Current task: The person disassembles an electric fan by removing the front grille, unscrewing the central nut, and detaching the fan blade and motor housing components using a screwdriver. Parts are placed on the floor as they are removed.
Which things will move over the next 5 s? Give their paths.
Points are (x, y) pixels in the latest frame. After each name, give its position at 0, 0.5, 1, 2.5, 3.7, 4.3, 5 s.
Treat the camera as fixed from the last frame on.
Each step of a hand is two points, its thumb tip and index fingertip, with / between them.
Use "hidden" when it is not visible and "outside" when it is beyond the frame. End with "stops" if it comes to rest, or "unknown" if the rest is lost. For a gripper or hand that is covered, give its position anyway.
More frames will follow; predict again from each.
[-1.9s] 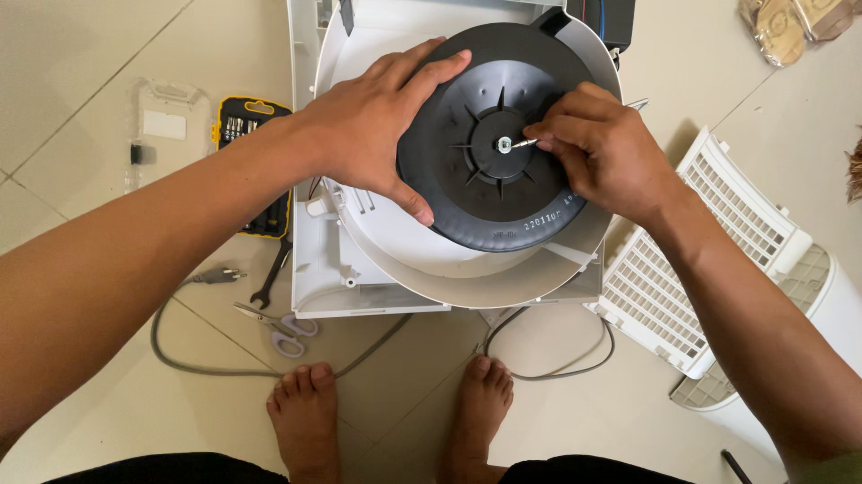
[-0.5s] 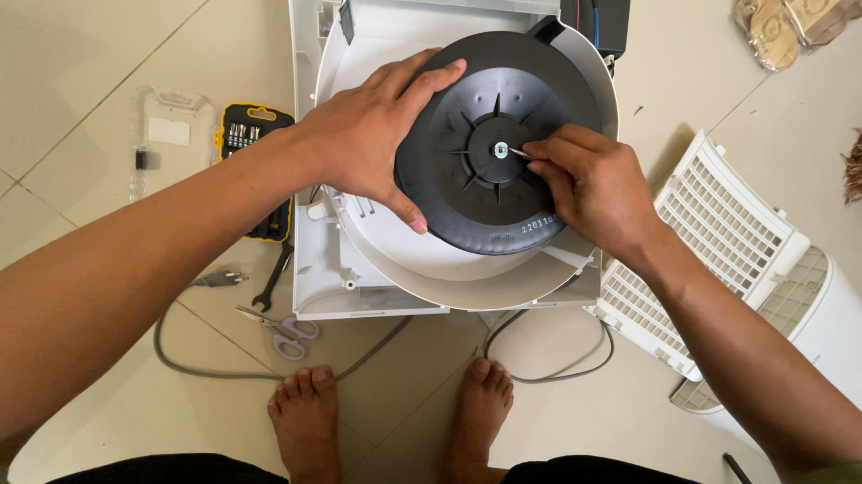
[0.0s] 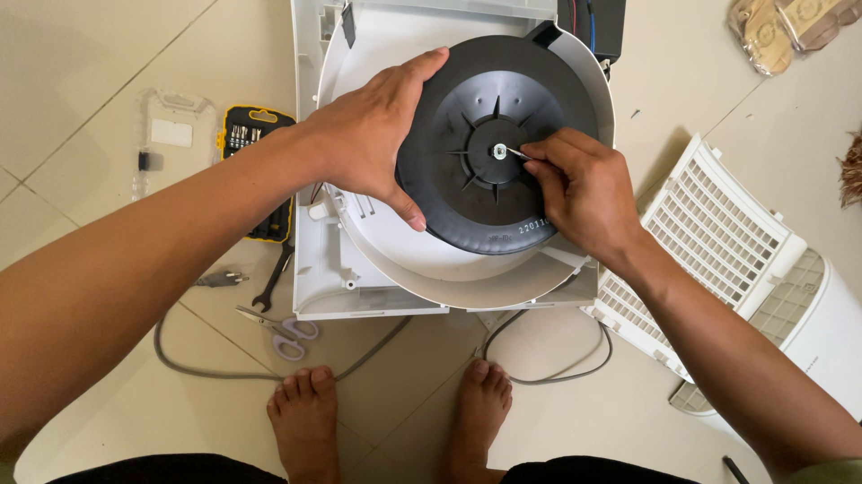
thin metal screwdriver shaft: (520, 155) (518, 154) (515, 153) (510, 160) (524, 155) (513, 138) (517, 124)
left hand: (415, 229)/(436, 52) (413, 227)/(439, 53) (407, 225)/(444, 44) (400, 229)/(442, 52) (424, 223)/(441, 46) (422, 211)/(441, 54) (442, 230)/(412, 134)
right hand: (529, 163)/(524, 151) (529, 163)/(525, 151) (528, 162)/(522, 150) (525, 165)/(517, 158) (517, 161)/(523, 149) (510, 146)/(533, 141) (514, 131)/(529, 137)

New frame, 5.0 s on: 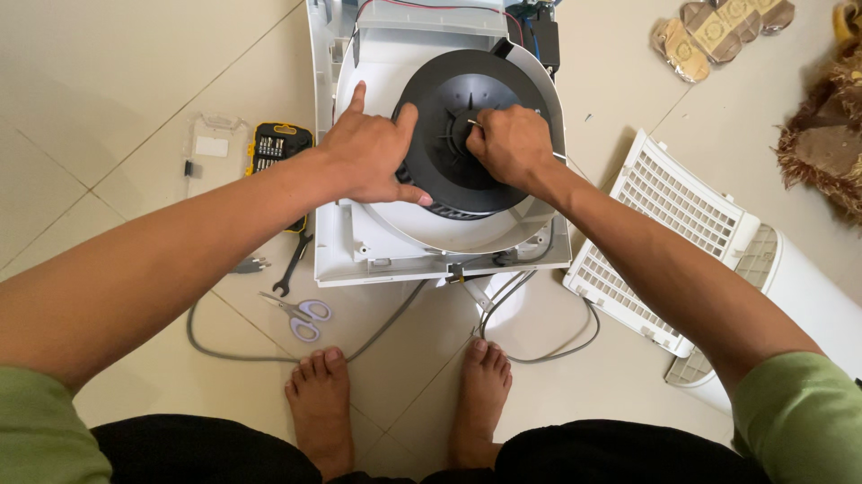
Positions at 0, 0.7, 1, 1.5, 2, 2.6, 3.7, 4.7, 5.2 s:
small silver nut: hidden hidden hidden (456, 125) (459, 126) (460, 124) (523, 96) (508, 85) (190, 91)
thin metal screwdriver shaft: (477, 125) (466, 130) (472, 125) (462, 109) (454, 111) (457, 106) hidden hidden (183, 78)
left hand: (422, 205)/(392, 131) (411, 186)/(404, 104) (411, 186)/(404, 98) (392, 168)/(398, 85) (390, 162)/(398, 78) (394, 163)/(402, 77) (512, 85)/(518, 102) (495, 94)/(499, 91) (191, 100)/(211, 103)
right hand: (475, 129)/(489, 136) (469, 137)/(483, 137) (474, 139)/(488, 133) (464, 142)/(461, 119) (466, 138)/(465, 122) (466, 139)/(464, 120) (534, 110)/(539, 100) (509, 94)/(521, 85) (196, 96)/(192, 87)

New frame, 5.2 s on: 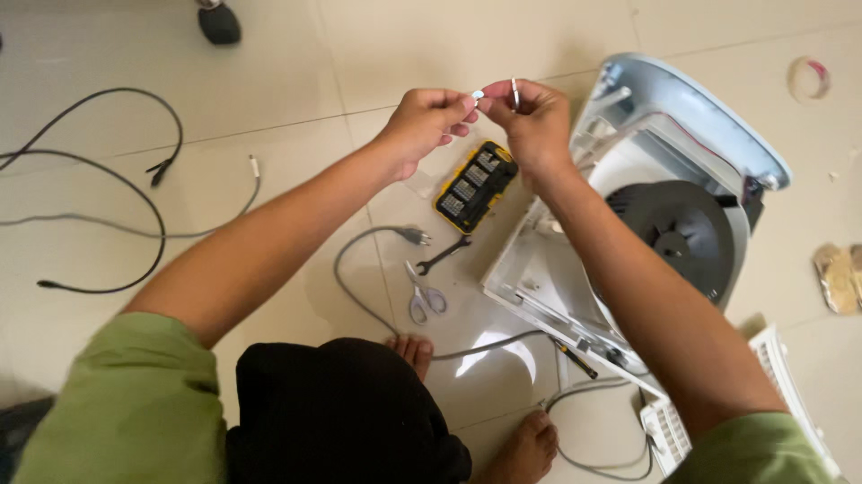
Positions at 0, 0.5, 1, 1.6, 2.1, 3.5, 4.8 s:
black blower fan wheel: (671, 245) (671, 245) (671, 245) (671, 245) (671, 245) (651, 235) (647, 238)
small silver nut: (478, 95) (384, 133) (421, 160) (423, 147) stops
thin metal screwdriver shaft: (515, 94) (400, 163) (390, 190) (406, 204) (543, 250) stops
left hand: (472, 102)/(478, 111) (380, 137)/(377, 141) (416, 159)/(411, 160) (410, 154)/(406, 147) (550, 204)/(555, 189) (618, 212)/(589, 172) (637, 178)/(587, 195)
right hand: (481, 102)/(484, 95) (418, 164)/(417, 147) (417, 206)/(427, 200) (406, 215)/(421, 201) (673, 280)/(682, 256) (685, 263)/(717, 279) (690, 242)/(731, 251)

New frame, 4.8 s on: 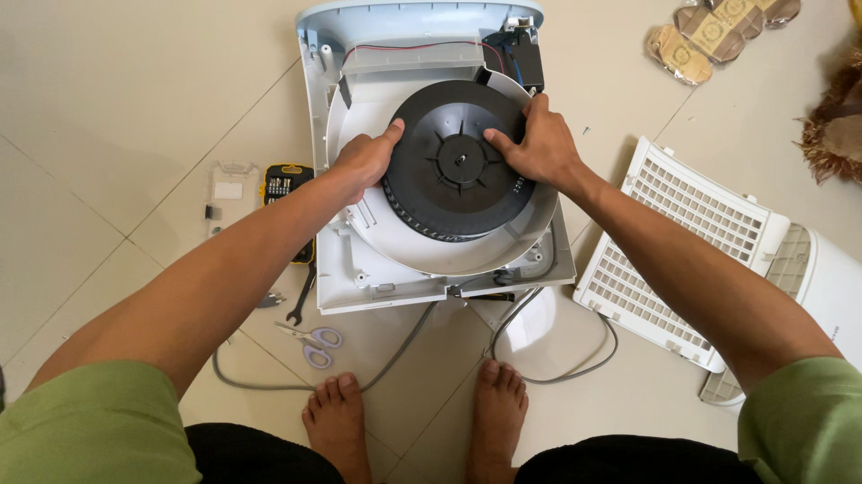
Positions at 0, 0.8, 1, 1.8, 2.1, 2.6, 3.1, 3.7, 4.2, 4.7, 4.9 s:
black blower fan wheel: (459, 159) (483, 148) (492, 134) (495, 75) (495, 66) (500, 42) (466, 60) (483, 66) (489, 69) (403, 60) (394, 54)
left hand: (399, 121)/(389, 159) (430, 113)/(404, 114) (449, 114)/(425, 71) (372, 155)/(326, 40) (356, 78)/(387, 68) (306, 77)/outside (351, 71)/outside (359, 101)/outside (332, 77)/outside (275, 23)/(298, 23) (273, 36)/(292, 14)
right hand: (488, 137)/(532, 115) (543, 109)/(569, 104) (563, 123)/(571, 79) (587, 134)/(599, 135) (573, 147)/(586, 151) (566, 150)/(571, 163) (530, 125)/(528, 38) (491, 209)/(475, 183) (408, 155)/(374, 48) (433, 189)/(410, 132) (439, 184)/(439, 114)

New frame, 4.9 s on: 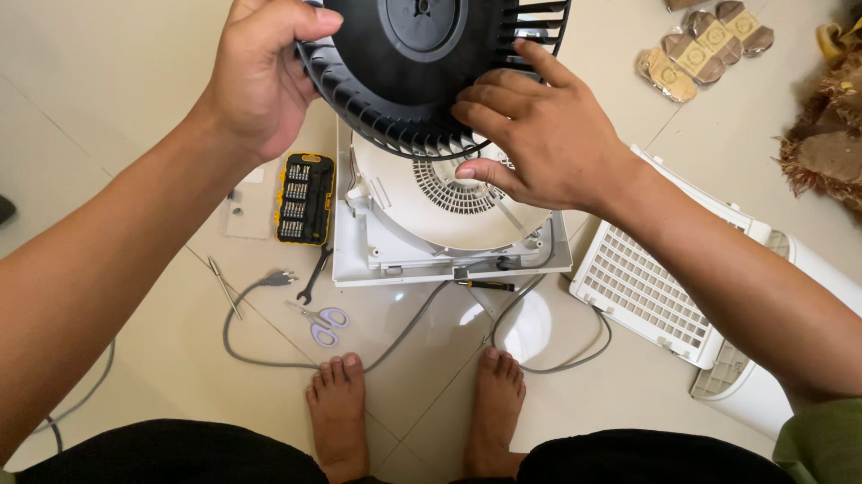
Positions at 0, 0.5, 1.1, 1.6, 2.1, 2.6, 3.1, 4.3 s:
black blower fan wheel: (428, 43) (450, 6) (290, 25) (3, 203) outside (86, 220) (41, 209) (73, 207)
left hand: (318, 20)/(337, 1) (330, 12)/outside (216, 19)/outside (66, 223)/(105, 201) (23, 265)/(65, 242) (60, 251)/(61, 250) (45, 239)/(27, 250) (138, 237)/(73, 218)
right hand: (461, 171)/(464, 106) (432, 70)/outside outside (207, 176)/(151, 115) (189, 212)/(114, 189) (238, 273)/(229, 265) (244, 315)/(234, 312) (425, 267)/(415, 262)

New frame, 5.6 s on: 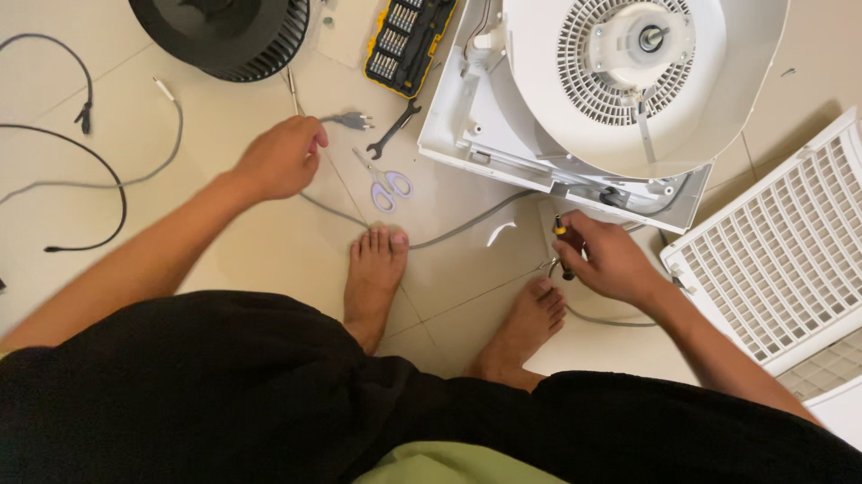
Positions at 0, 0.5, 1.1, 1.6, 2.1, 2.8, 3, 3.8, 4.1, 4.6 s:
thin metal screwdriver shaft: (294, 91) (294, 91) (294, 91) (294, 91) (312, 32) (678, 4) (653, 21) (546, 23) (560, 49) (542, 182)
black and yellow screwdriver handle: (563, 247) (545, 96) (510, 113) (486, 126) (481, 169) (544, 175) (568, 170) (571, 168) (581, 169) hidden
left hand: (313, 157)/(317, 142) (211, 94)/(218, 69) outside (334, 85)/(323, 82) (309, 56)/(294, 50) outside outside (579, 21)/(591, 3) (578, 48)/(580, 32) (491, 72)/(481, 67)
right hand: (559, 246)/(564, 231) (547, 102)/(548, 81) (546, 39)/(554, 34) (477, 102)/(486, 107) (476, 146)/(489, 151) (549, 108)/(522, 94) (574, 103)/(555, 99) (581, 107)/(550, 115) (577, 97)/(559, 104) (522, 128)/(503, 119)

